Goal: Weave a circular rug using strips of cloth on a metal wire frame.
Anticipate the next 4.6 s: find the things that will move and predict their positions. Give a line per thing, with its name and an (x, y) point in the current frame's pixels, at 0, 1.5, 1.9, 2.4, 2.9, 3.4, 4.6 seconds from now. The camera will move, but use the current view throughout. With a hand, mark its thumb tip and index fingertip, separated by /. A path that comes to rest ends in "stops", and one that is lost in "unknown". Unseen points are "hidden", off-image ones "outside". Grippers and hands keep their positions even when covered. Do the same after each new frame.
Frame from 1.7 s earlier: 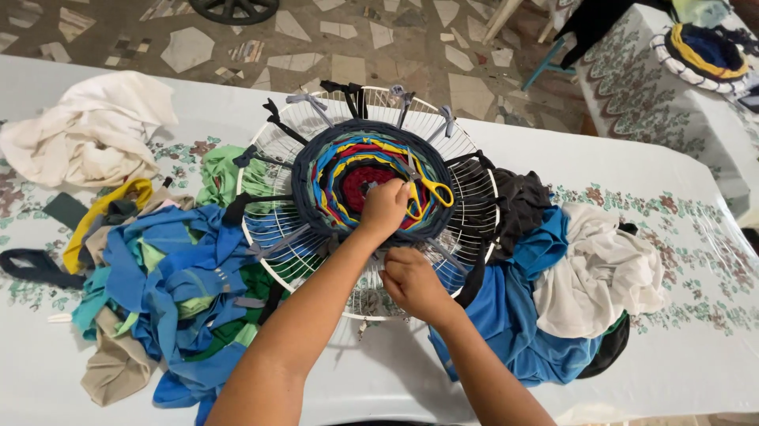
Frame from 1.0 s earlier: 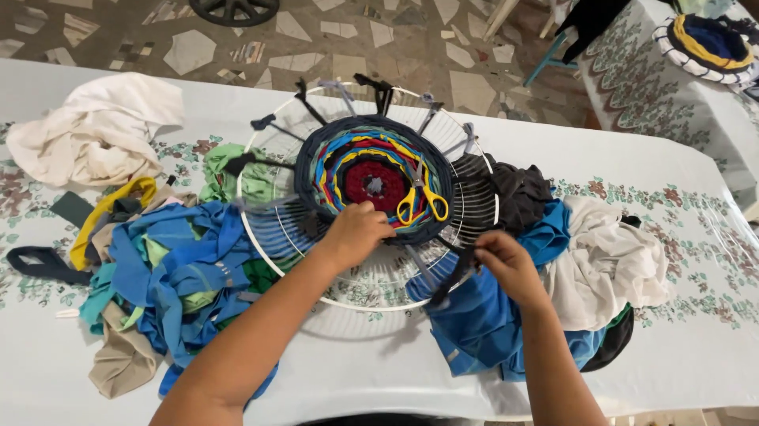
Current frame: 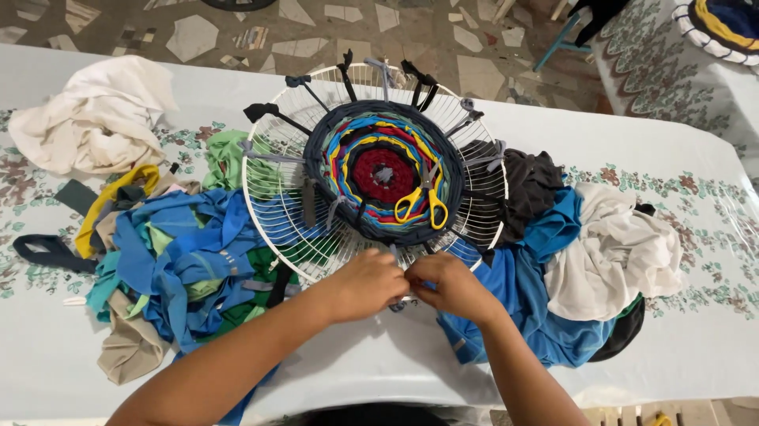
gray cloth strip: (398, 284) (376, 276) (384, 281) (383, 282) (382, 271) (379, 273) (371, 249)
left hand: (393, 302)/(394, 298) (367, 298)/(368, 289) (377, 300)/(382, 285) (379, 298)/(379, 288) (375, 301)/(376, 292) (372, 295)/(369, 286) (370, 264)/(364, 276)
right hand: (417, 289)/(411, 281) (378, 307)/(376, 297) (391, 299)/(394, 294) (399, 299)/(392, 292) (393, 292)/(386, 277) (391, 297)/(387, 289) (425, 207)/(426, 193)

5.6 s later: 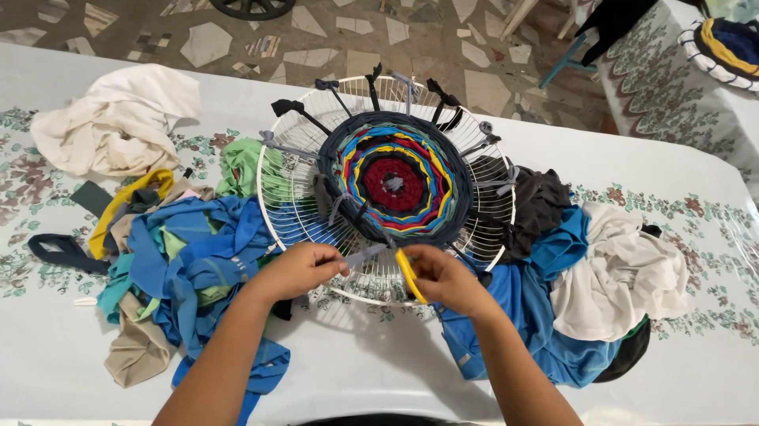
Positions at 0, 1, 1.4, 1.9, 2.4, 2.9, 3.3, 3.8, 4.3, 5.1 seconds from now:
yellow-handled scissors: (404, 265) (399, 268) (401, 266) (406, 263) (443, 222) (432, 204) (434, 211) stops
gray cloth strip: (364, 254) (361, 241) (366, 242) (375, 249) (404, 262) (400, 262) (407, 268) stops
left hand: (345, 270)/(340, 278) (348, 238)/(364, 244) (359, 243)/(371, 255) (361, 252)/(370, 257) (350, 249)/(345, 244) (406, 247)/(404, 251) (406, 265)/(403, 268) (406, 256)/(399, 270) (405, 259)/(396, 267) (405, 259)/(401, 258)
right hand: (412, 281)/(402, 253) (414, 270)/(387, 275) (417, 270)/(383, 276) (415, 271)/(389, 273) (430, 226)/(441, 209) (435, 241)/(431, 231) (414, 261)/(408, 258) (416, 268)/(419, 267) (408, 273)/(410, 268) (411, 267)/(418, 268)

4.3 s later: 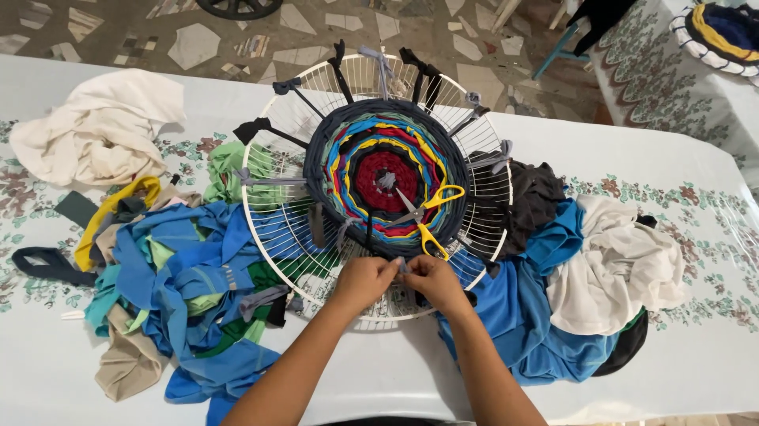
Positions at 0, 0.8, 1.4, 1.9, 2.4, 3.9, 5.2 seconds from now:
yellow-handled scissors: (428, 214) (428, 214) (428, 214) (425, 217) (428, 243) (437, 262) (454, 248)
gray cloth strip: (401, 267) (403, 272) (405, 267) (407, 257) (411, 231) (415, 275) (424, 245)
left hand: (400, 264)/(390, 272) (399, 264)/(395, 262) (401, 257)/(408, 258) (409, 265)/(414, 251) (406, 247)/(417, 246) (410, 259)/(414, 265) (422, 248)/(426, 234)
right hand: (403, 277)/(405, 272) (406, 272)/(413, 272) (416, 264)/(421, 272) (443, 241)/(441, 221) (443, 267)/(447, 258) (429, 281)/(429, 242) (436, 254)/(446, 230)

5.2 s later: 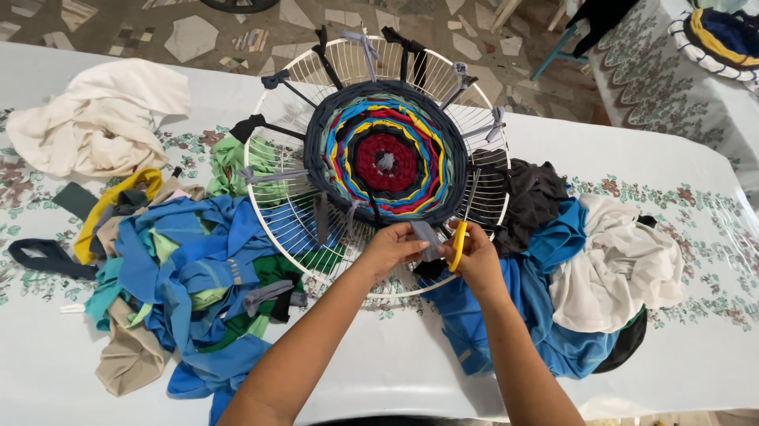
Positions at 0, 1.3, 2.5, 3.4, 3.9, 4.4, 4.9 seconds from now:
yellow-handled scissors: (457, 243) (454, 305) (448, 300) (453, 308) (460, 304) (461, 301) (454, 292)
left hand: (425, 243)/(428, 229) (427, 248)/(430, 227) (427, 252)/(433, 230) (428, 258)/(440, 240) (430, 263)/(433, 263) (430, 271)/(431, 269) (430, 275)/(431, 273)
right hand: (439, 248)/(449, 225) (447, 308)/(437, 297) (442, 303)/(432, 294) (454, 308)/(436, 307) (462, 300)/(441, 305) (458, 301)/(443, 305) (450, 288)/(436, 296)

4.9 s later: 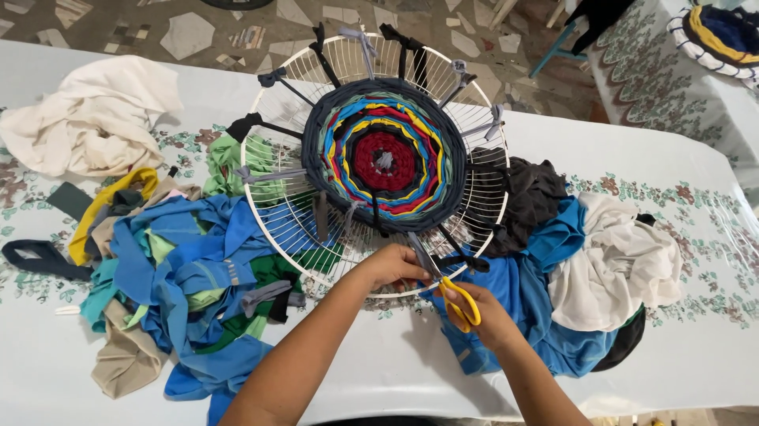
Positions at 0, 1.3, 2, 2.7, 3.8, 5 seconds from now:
yellow-handled scissors: (451, 292) (434, 263) (448, 208) (447, 200) stops
gray cloth strip: (419, 251) (418, 243) (413, 248) (402, 237) (407, 216) (405, 213)
left hand: (427, 275)/(428, 273) (430, 283)/(426, 280) (413, 246)/(409, 250) (393, 228)/(386, 239) (393, 218)/(399, 211) (397, 223)/(399, 215)
right hand: (447, 288)/(434, 296) (436, 252)/(437, 258) (456, 225)/(460, 198) (426, 213)/(423, 222) (422, 207)/(418, 211) (410, 220)/(407, 221)

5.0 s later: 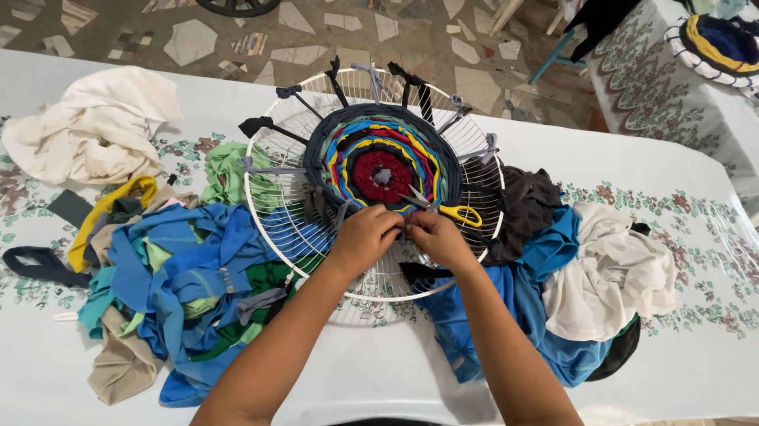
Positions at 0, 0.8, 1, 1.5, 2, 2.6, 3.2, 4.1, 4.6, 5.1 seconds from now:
gray cloth strip: (404, 221) (409, 236) (416, 228) (409, 232) (406, 241) (402, 225) (403, 232) (400, 242) (407, 243) (414, 237)
left hand: (397, 232)/(398, 223) (389, 264)/(402, 251) (394, 263)/(389, 261) (397, 240)/(393, 232) (397, 238)/(394, 234) (402, 238)/(398, 223) (400, 237)/(399, 222) (398, 268)/(395, 264) (411, 254)/(411, 241) (410, 241)/(413, 230)
right hand: (410, 228)/(407, 229) (420, 236)/(420, 225) (421, 240)/(425, 230) (425, 243)/(422, 224) (419, 256)/(418, 248) (408, 237)/(410, 227) (406, 229)/(408, 228) (412, 254)/(412, 248) (414, 256)/(410, 250) (415, 242)/(408, 244)

